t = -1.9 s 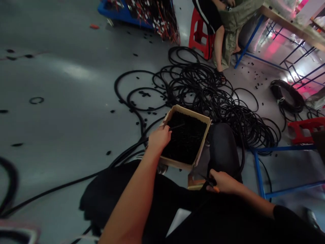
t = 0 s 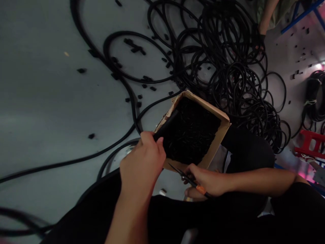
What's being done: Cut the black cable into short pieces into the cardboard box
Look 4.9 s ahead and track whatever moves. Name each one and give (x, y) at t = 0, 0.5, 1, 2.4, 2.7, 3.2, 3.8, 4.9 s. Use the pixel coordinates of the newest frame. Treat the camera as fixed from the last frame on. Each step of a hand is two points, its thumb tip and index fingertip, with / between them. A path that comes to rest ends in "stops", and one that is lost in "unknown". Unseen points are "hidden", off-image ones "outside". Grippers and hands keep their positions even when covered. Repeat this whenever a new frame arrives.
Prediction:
orange and black scissors: (192, 182) (192, 182) (198, 170) (197, 152) (200, 150) stops
long black cable: (160, 134) (162, 132) (168, 130) (139, 170) (143, 169) (138, 166) (145, 168) (142, 168)
left hand: (157, 140)/(152, 140) (160, 140)/(154, 139) (161, 142)/(159, 133) (180, 146)/(180, 140) (184, 146)/(186, 140) (178, 144)/(179, 140) (186, 146)/(186, 141) (185, 146)/(184, 140)
right hand: (179, 207)/(185, 180) (179, 206)/(186, 179) (181, 189)/(190, 166) (183, 162)/(197, 156) (185, 157)/(196, 151) (191, 160)/(201, 154) (187, 156)/(198, 151) (187, 157)/(200, 154)

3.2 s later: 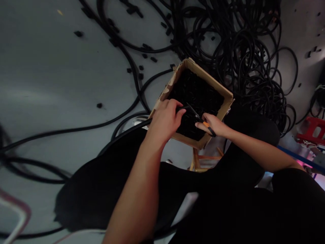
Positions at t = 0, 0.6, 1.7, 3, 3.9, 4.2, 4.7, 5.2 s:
orange and black scissors: (202, 121) (201, 117) (202, 118) (198, 115) (203, 119) stops
long black cable: (142, 125) (149, 127) (147, 126) (153, 96) (127, 138) (146, 134) (146, 127) (147, 128)
left hand: (180, 110)/(181, 107) (188, 113)/(188, 108) (187, 113)/(185, 107) (158, 101)/(148, 98) (177, 116)/(176, 113) (187, 118)/(188, 117) (184, 117)/(186, 116) (184, 116)/(184, 115)
right hand: (192, 127)/(202, 123) (188, 122)/(200, 119) (189, 123)/(201, 122) (186, 121)/(196, 118) (189, 123)/(201, 124) (191, 123)/(201, 123) (194, 126)/(203, 124) (196, 126)/(206, 123)

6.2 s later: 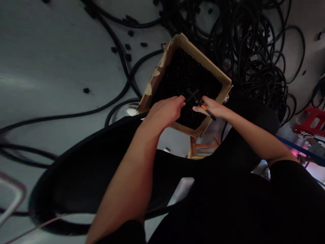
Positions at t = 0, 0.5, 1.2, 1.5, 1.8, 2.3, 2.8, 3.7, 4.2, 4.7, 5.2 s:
long black cable: (137, 117) (136, 115) (140, 111) (143, 106) (142, 105) (142, 113) (134, 116) (137, 113) (137, 111) (135, 114) (130, 119)
left hand: (181, 104)/(184, 106) (182, 104)/(178, 99) (181, 100)/(184, 101) (183, 98)/(185, 100) (184, 95)/(186, 95) (184, 100)/(185, 97) (179, 98)/(181, 94) (183, 98)/(182, 89) (182, 97)/(182, 89) (184, 99)/(183, 100) (181, 100)/(180, 104)
right hand: (190, 111)/(200, 106) (193, 113)/(201, 109) (191, 105)/(194, 99) (192, 105)/(192, 99) (192, 104)/(192, 100) (187, 108)/(192, 106) (186, 107)/(190, 105) (189, 109)/(190, 104) (181, 104)/(193, 106) (185, 105)/(196, 105) (191, 108)/(197, 106)

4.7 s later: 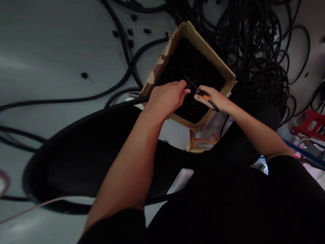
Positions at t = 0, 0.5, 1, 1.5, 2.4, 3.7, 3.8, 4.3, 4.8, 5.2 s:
long black cable: (137, 101) (132, 107) (133, 100) (136, 99) (131, 104) (131, 111) (129, 111) (130, 112) (137, 107) (131, 114)
left hand: (187, 90)/(186, 91) (184, 92)/(183, 95) (184, 84)/(179, 77) (185, 86)/(183, 80) (184, 86)/(179, 80) (189, 92)/(189, 94) (187, 89)/(186, 93) (186, 86)/(181, 78) (190, 87)/(185, 79) (189, 90)/(189, 85)
right hand: (188, 97)/(199, 97) (194, 101)/(200, 99) (191, 99)/(195, 96) (185, 95)/(197, 95) (193, 100)/(197, 96) (191, 100)/(197, 98) (192, 100)/(199, 98) (193, 101)/(195, 97) (186, 97)/(196, 98) (184, 94)/(196, 96)

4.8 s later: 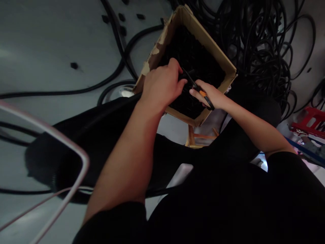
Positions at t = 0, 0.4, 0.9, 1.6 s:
long black cable: (131, 100) (126, 107) (126, 109) (127, 103)
left hand: (188, 80)/(183, 71) (187, 83)/(187, 78) (185, 82)/(188, 84) (178, 69)/(177, 63)
right hand: (183, 91)/(195, 92) (181, 87)/(194, 89) (184, 92)/(194, 91) (185, 89)/(192, 84)

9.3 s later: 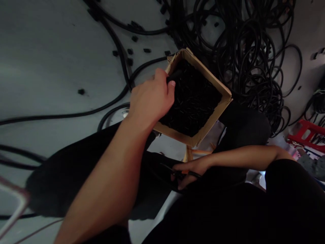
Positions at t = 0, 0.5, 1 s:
orange and black scissors: (180, 173) (183, 152) (193, 104)
long black cable: (172, 77) (165, 75) (169, 68)
left hand: (179, 81)/(169, 74) (170, 78)/(162, 74) (174, 70)/(167, 71)
right hand: (178, 199)/(174, 181) (178, 164)/(178, 156) (182, 112)/(182, 104)

